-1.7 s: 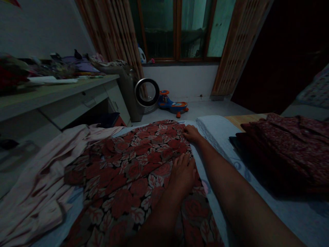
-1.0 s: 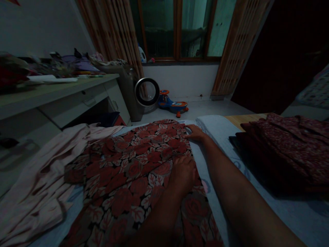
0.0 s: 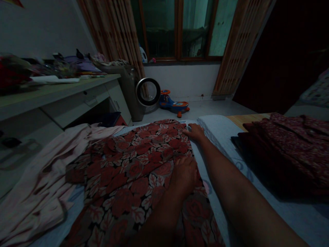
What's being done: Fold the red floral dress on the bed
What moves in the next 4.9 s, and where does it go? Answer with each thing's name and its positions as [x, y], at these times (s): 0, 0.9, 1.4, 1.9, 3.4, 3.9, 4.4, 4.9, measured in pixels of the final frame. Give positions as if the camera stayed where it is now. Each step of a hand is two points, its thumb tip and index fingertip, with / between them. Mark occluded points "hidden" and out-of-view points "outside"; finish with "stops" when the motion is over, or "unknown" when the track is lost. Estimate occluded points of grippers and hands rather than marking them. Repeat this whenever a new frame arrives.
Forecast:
right hand: [183, 130]/[188, 125] [183, 131]/[181, 128] [185, 130]/[181, 125] unknown

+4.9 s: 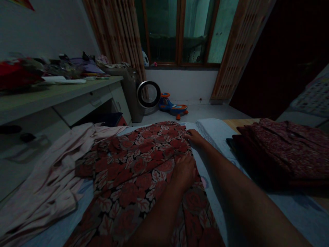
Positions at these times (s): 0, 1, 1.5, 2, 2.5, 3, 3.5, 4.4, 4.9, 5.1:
red floral dress: [148, 172] [148, 172] [147, 171] [147, 172] [147, 171] [148, 173] [149, 177] [146, 187] [145, 192] [145, 195]
right hand: [185, 135]/[186, 133] [187, 144]/[190, 137] [185, 138]/[192, 135] [189, 136]/[185, 132] [188, 141]/[185, 137] [190, 147]/[187, 143] [192, 156]/[187, 149] [204, 195]/[193, 178] [216, 243]/[202, 212] outside/[207, 231]

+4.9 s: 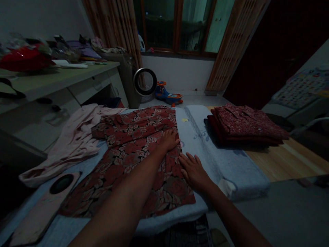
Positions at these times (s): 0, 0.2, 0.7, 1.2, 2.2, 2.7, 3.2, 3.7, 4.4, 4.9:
left hand: [179, 140]/[177, 133] [179, 140]/[178, 133] [180, 146]/[180, 144] [182, 150]/[181, 146] [184, 176]/[187, 166] [188, 201]/[194, 195] [190, 203]/[195, 199] [186, 198]/[192, 186] [186, 199]/[193, 188] [187, 199]/[195, 191]
right hand: [182, 170]/[177, 158] [183, 180]/[178, 165] [186, 184]/[179, 169] [190, 195]/[182, 181] [203, 212]/[190, 201] [186, 170]/[180, 161] [183, 167]/[183, 155] [189, 193]/[189, 170] [191, 199]/[191, 171] [187, 173]/[188, 161]

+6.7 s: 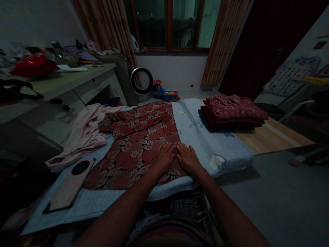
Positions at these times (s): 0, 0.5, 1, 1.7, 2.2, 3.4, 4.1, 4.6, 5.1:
left hand: [173, 154]/[175, 146] [170, 146]/[174, 141] [170, 142]/[172, 136] [170, 142]/[172, 136] [168, 131]/[170, 127] [124, 127]/[120, 125] [125, 120]/[127, 117] [151, 118]/[155, 112] [166, 131]/[170, 128]
right hand: [178, 155]/[175, 146] [180, 149]/[179, 141] [173, 144]/[171, 136] [173, 131]/[170, 127] [173, 132]/[170, 127] [174, 133]/[170, 128] [174, 131]/[171, 126] [174, 130]/[172, 127] [177, 124]/[172, 123]

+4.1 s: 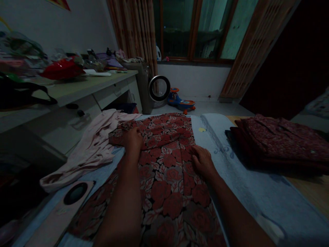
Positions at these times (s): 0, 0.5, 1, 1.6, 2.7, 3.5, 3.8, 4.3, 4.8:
left hand: [138, 134]/[140, 130] [169, 137]/[174, 129] [187, 157]/[190, 154] [176, 173]/[184, 163] [168, 188]/[176, 185] [168, 195]/[175, 192] [168, 195]/[172, 191] [158, 156]/[162, 154] [170, 143]/[171, 143]
right hand: [195, 156]/[191, 148] [195, 155]/[191, 149] [201, 149]/[194, 145] [195, 157]/[192, 158] [200, 184]/[196, 175] [202, 190]/[199, 180] [209, 186]/[205, 179] [198, 152]/[195, 151] [190, 135]/[188, 134]

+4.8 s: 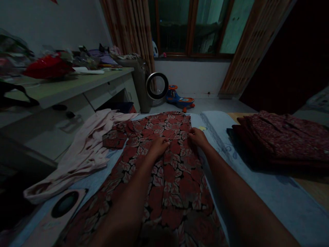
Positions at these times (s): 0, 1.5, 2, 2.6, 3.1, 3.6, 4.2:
left hand: [168, 144]/[170, 144] [167, 141]/[167, 140] [168, 141]/[169, 142] [170, 142]/[170, 142] [162, 142]/[165, 141] [170, 141]/[170, 142] [170, 141]/[175, 139]
right hand: [190, 134]/[188, 134] [187, 125]/[184, 118] [188, 123]/[184, 121] stops

